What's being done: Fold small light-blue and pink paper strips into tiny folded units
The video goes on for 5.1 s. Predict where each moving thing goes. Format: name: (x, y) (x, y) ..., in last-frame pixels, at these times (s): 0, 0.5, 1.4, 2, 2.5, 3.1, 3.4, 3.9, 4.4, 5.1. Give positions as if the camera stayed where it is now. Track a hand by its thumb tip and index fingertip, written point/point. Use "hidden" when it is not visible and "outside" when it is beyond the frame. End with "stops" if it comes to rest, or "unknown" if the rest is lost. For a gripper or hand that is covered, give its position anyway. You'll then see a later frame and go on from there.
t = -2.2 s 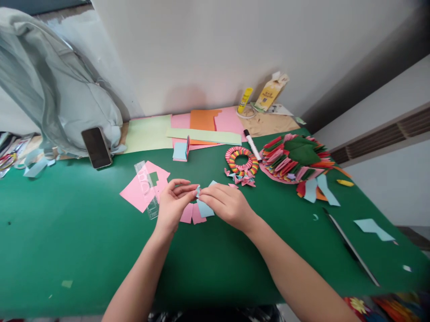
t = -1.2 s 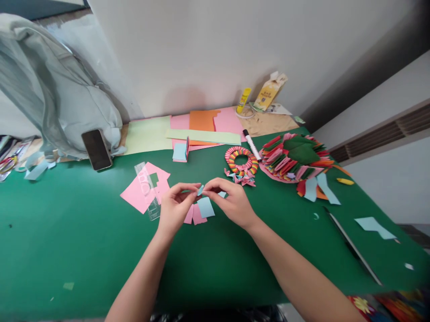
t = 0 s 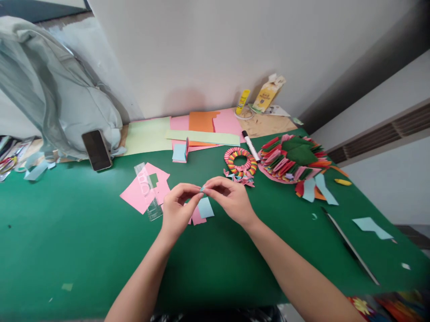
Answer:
small light-blue folded paper unit: (202, 190) (201, 191) (200, 190) (200, 189) (200, 189) (211, 178) (226, 174) (224, 179) hidden hidden
small pink paper strip: (162, 190) (162, 190) (162, 190) (162, 190) (162, 190) (162, 190) (162, 189) (162, 189) (175, 181) (200, 187)
left hand: (201, 193)/(200, 192) (201, 192)/(195, 186) (198, 192)/(194, 184) (197, 192)/(194, 184) (198, 192)/(195, 185) (199, 193)/(198, 185) (165, 184)/(167, 177) (158, 186)/(158, 183) (173, 178)/(167, 175) (197, 189)/(186, 185)
right hand: (204, 190)/(205, 190) (204, 191)/(201, 190) (204, 190)/(202, 192) (205, 188)/(203, 192) (206, 188)/(206, 194) (218, 178)/(216, 183) (233, 173)/(232, 175) (227, 172)/(227, 174) (222, 176)/(220, 177) (206, 191)/(213, 183)

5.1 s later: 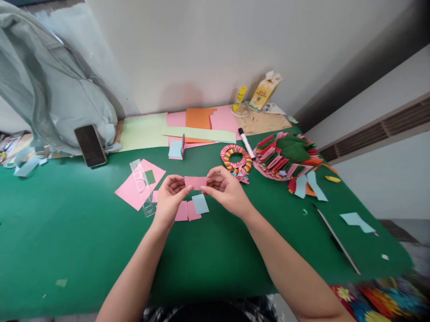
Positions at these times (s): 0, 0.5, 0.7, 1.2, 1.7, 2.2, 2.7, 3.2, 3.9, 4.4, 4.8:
left hand: (192, 185)/(182, 181) (193, 189)/(191, 181) (191, 188)/(191, 179) (193, 187)/(193, 183) (201, 190)/(198, 191) (201, 192)/(197, 187) (199, 190)/(193, 189) (200, 191)/(194, 189) (198, 191)/(194, 192) (198, 193)/(200, 190) (196, 193)/(202, 193)
right hand: (201, 188)/(209, 179) (200, 187)/(196, 181) (200, 186)/(196, 179) (201, 183)/(198, 182) (199, 187)/(196, 180) (197, 187)/(196, 186) (197, 189)/(195, 182) (197, 189)/(195, 183) (199, 187)/(199, 176) stops

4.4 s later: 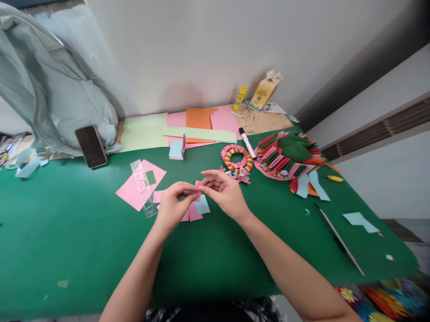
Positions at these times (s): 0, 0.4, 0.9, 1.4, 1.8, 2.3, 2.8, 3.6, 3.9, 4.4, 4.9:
left hand: (199, 193)/(200, 191) (196, 193)/(203, 193) (198, 193)/(201, 184) (202, 196)/(203, 181) (202, 195)/(186, 165) (198, 190)/(196, 187) (197, 189)/(193, 187) (195, 189)/(185, 185) (195, 188)/(185, 186) (195, 187)/(184, 184) (195, 187)/(187, 187)
right hand: (199, 187)/(201, 174) (199, 186)/(201, 176) (198, 190)/(202, 190) (199, 189)/(198, 186) (198, 189)/(199, 184) (197, 190)/(199, 186) (201, 187)/(197, 191) (204, 189)/(194, 193) (204, 189)/(193, 193) (204, 190)/(194, 194) (198, 189)/(198, 190)

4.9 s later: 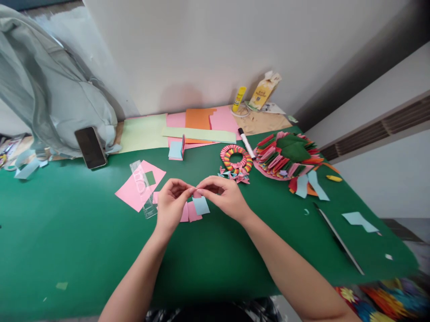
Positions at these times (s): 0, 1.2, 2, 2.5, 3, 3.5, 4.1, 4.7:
left hand: (194, 188)/(186, 188) (194, 189)/(190, 188) (196, 189)/(189, 185) (197, 190)/(192, 190) (199, 190)/(195, 185) (197, 188)/(195, 184) (198, 190)/(193, 185) (199, 191)/(196, 189)
right hand: (198, 190)/(197, 191) (197, 190)/(198, 193) (199, 188)/(200, 192) (199, 185)/(199, 188) (200, 187)/(196, 180) (201, 189)/(193, 182) (202, 186)/(196, 185) (203, 187)/(199, 191)

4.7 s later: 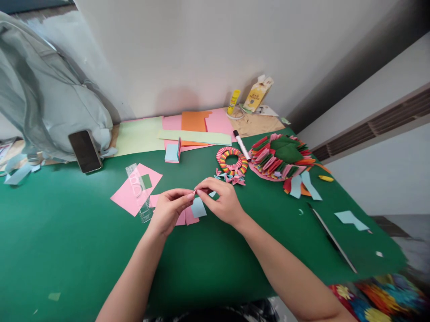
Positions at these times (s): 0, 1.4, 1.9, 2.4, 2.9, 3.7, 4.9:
left hand: (195, 194)/(193, 192) (198, 196)/(190, 197) (199, 199)/(188, 196) (196, 194)/(187, 192) (191, 189)/(184, 185) (191, 191)/(185, 188) (191, 190)/(181, 186)

